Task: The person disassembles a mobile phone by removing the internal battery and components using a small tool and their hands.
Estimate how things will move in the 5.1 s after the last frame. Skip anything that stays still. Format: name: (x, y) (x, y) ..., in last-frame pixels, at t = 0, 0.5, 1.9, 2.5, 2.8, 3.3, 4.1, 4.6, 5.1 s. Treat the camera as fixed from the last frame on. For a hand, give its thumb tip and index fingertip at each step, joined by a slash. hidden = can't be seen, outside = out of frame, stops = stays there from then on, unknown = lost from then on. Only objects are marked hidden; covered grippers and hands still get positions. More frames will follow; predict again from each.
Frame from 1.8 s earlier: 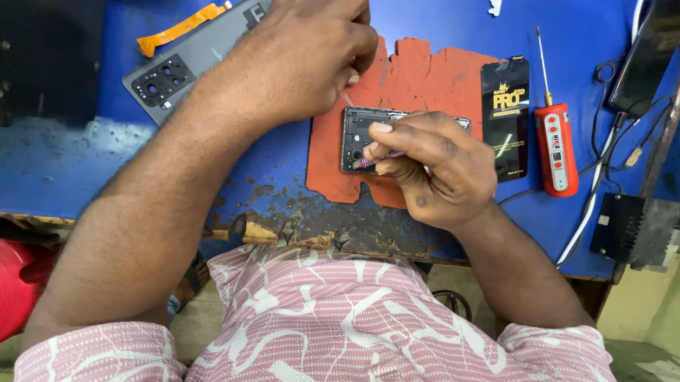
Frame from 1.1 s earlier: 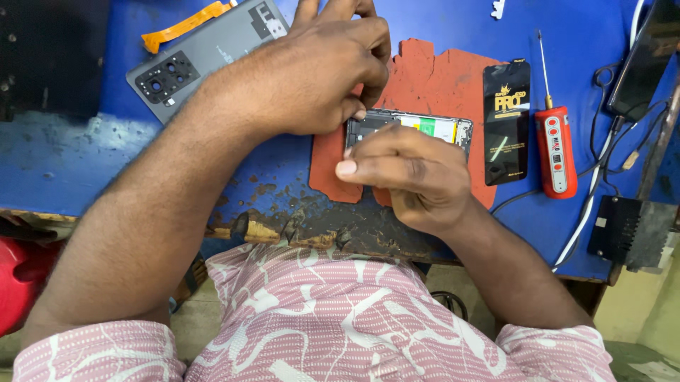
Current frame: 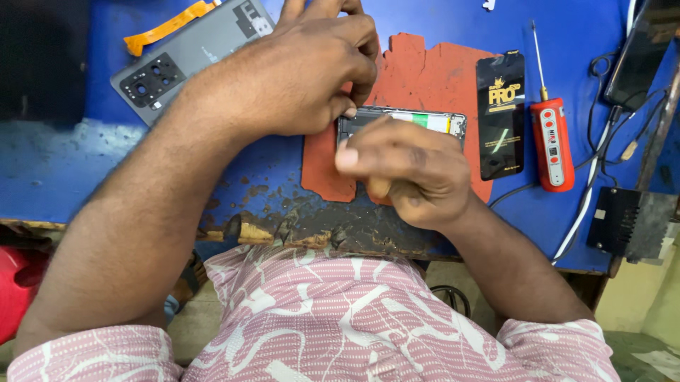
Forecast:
small purple screwdriver: hidden hidden (378, 160) (365, 162) (371, 162) (367, 170) (372, 153) (434, 122) (504, 70)
left hand: (347, 108)/(360, 92) (350, 109)/(359, 100) (351, 83)/(350, 68) (352, 88)/(359, 80) (345, 113)/(357, 95) (344, 114)/(353, 96) (345, 115)/(355, 98) (371, 145)/(377, 121) (348, 79)/(350, 73)
right hand: (371, 170)/(346, 160) (366, 167)/(352, 159) (380, 151)/(385, 132) (378, 182)/(369, 179) (393, 160)/(379, 159) (393, 175)/(377, 172) (374, 169)/(366, 165) (434, 118)/(463, 99) (491, 66)/(522, 32)

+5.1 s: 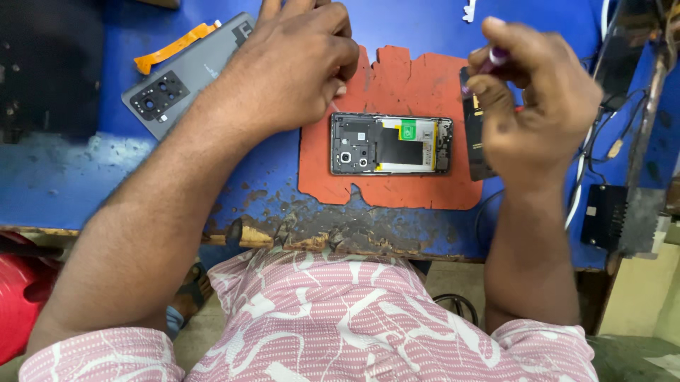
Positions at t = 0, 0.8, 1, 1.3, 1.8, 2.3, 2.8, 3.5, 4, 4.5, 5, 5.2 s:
opened smartphone with battery: (391, 144) (391, 144) (387, 159) (382, 161) (380, 161) (375, 159) (367, 160) (380, 156) stops
small purple screwdriver: (484, 70) (464, 134) stops
black motherboard cover with graphite flap: (370, 145) (370, 145) (372, 156) (371, 156) (355, 167) (354, 162) (357, 162) (351, 162) stops
left hand: (338, 86)/(339, 79) (355, 83)/(355, 80) (360, 167)/(368, 129) (358, 174)/(386, 126) (365, 197)/(383, 117) (351, 194)/(365, 114) (355, 193)/(366, 133) (357, 193)/(358, 142) stops
right hand: (473, 67)/(499, 33) (415, 182)/(422, 150) (380, 202)/(391, 159) (397, 180)/(403, 146) (391, 171)/(393, 125) (375, 158)/(385, 115) (381, 150)/(375, 120) (417, 178)/(370, 161) (408, 190)/(368, 164) (412, 199)/(370, 170) (414, 188)/(370, 168) (415, 186)/(370, 168)

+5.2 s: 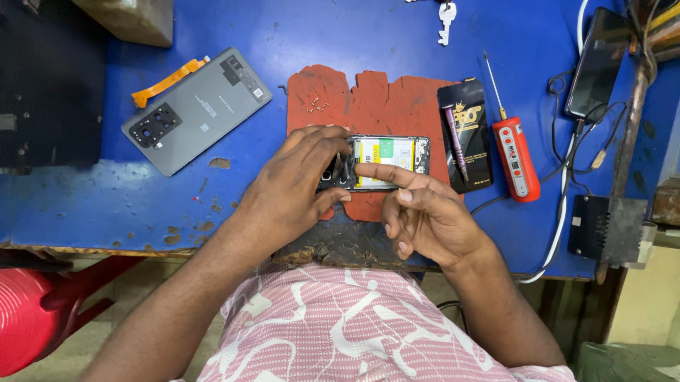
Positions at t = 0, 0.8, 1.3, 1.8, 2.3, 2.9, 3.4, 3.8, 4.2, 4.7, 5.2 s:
opened smartphone with battery: (372, 162) (372, 161) (370, 159) (370, 158) (371, 158) (370, 163) (372, 164) (371, 165) (372, 167) (384, 163) (323, 155)
black motherboard cover with graphite flap: (341, 169) (341, 167) (342, 165) (358, 164) (359, 164) (351, 168) (268, 83) (293, 32) (294, 31) (271, 40) (271, 40)
left hand: (349, 201)/(345, 148) (347, 202)/(346, 146) (345, 197)/(341, 144) (345, 197)/(341, 141) (342, 198)/(341, 137) (343, 202)/(335, 141) (290, 135)/(247, 73) (289, 75)/(272, 28) (284, 70)/(269, 24) (258, 101)/(237, 51) (342, 176)/(354, 132)
right hand: (405, 192)/(362, 172) (406, 192)/(362, 169) (409, 193)/(363, 172) (407, 196)/(368, 176) (406, 198)/(372, 178) (415, 200)/(382, 171) (415, 188)/(422, 161) (387, 205)/(391, 142) (386, 206)/(395, 141) (385, 198)/(434, 153) (335, 209)/(376, 179)

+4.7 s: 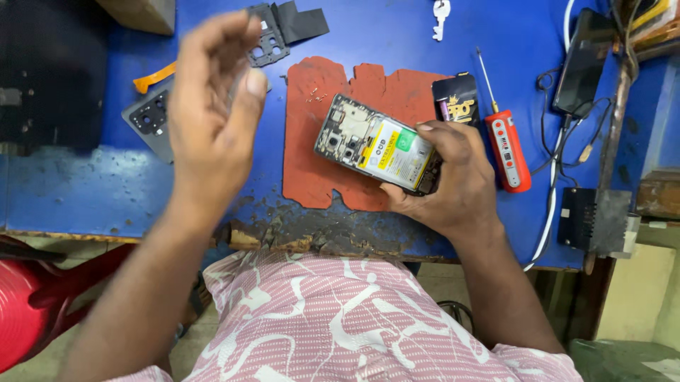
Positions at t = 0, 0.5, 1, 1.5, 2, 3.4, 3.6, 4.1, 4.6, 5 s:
opened smartphone with battery: (379, 145) (321, 137) (335, 153) (343, 158) (343, 162) (337, 156) (336, 143) (338, 143) (336, 148) (336, 150)
left hand: (262, 76)/(242, 28) (340, 156)/(351, 114) (351, 174)/(361, 161) (354, 178)/(362, 171) (355, 180)/(361, 174) (354, 177)/(363, 164) (352, 177)/(356, 169) (350, 189)/(354, 175) (356, 187)/(360, 164) (354, 188)/(360, 160)
right hand: (381, 181)/(428, 130) (333, 190)/(374, 155) (360, 148)/(362, 139) (359, 152)/(365, 139) (360, 155)/(367, 141) (367, 147)/(377, 132) (351, 151)/(364, 133) (348, 143)/(368, 140) (367, 141)/(397, 127) (373, 141)/(404, 123)

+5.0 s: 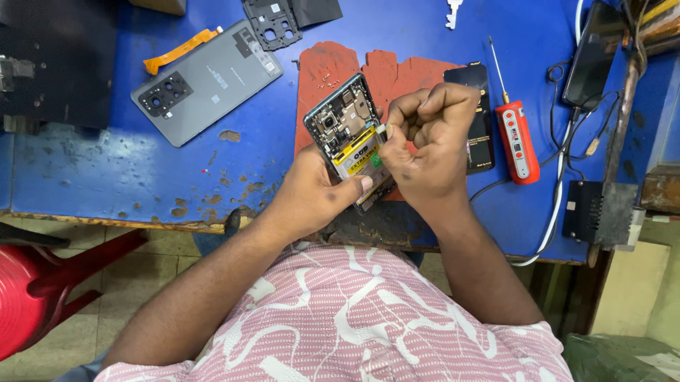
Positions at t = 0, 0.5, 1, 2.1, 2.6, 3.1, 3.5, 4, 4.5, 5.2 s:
opened smartphone with battery: (351, 141) (340, 133) (333, 127) (331, 127) (331, 132) (331, 129) (333, 133) stops
left hand: (369, 182)/(376, 152) (360, 173)/(364, 107) (358, 167)/(340, 84) (364, 167)/(352, 99) (355, 170)/(352, 105) (361, 169)/(356, 108) (358, 175)/(357, 110) (357, 172)/(354, 113) (358, 177)/(354, 117) (289, 139)/(348, 99)
right hand: (390, 132)/(425, 115) (429, 120)/(452, 109) (394, 152)/(414, 137) (391, 144)/(399, 138) (403, 144)/(432, 122) (384, 149)/(397, 146) (392, 151)/(414, 134) (374, 145)/(397, 128) (380, 133)/(415, 113) (387, 125)/(413, 105)

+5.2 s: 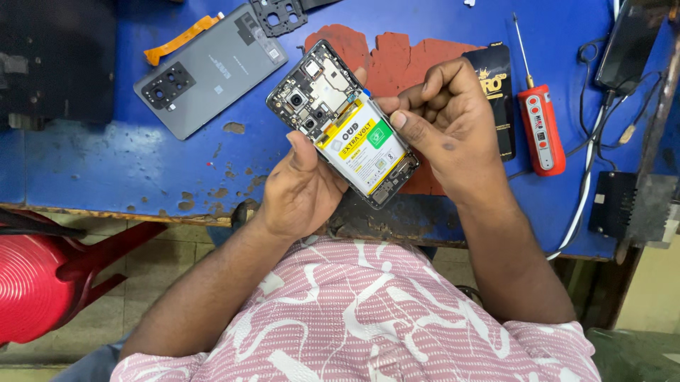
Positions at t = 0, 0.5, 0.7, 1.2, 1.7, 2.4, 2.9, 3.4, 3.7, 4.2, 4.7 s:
opened smartphone with battery: (342, 125) (336, 122) (316, 121) (342, 141) (377, 143) (345, 160) (345, 160) (345, 160) (345, 160) (345, 160) (358, 155)
left hand: (294, 128)/(358, 87) (302, 148)/(348, 98) (317, 150)/(345, 116) (362, 175)/(375, 121) (118, 275)/(121, 249) outside unknown
right hand: (398, 115)/(426, 93) (407, 124)/(418, 110) (406, 149)/(409, 140) (354, 195)/(381, 128) (389, 183)/(420, 114) (379, 199)/(394, 126) (385, 184)/(392, 131) (380, 191)/(388, 142) (375, 191)/(382, 143) (417, 167)/(427, 153) (439, 138)/(437, 122)

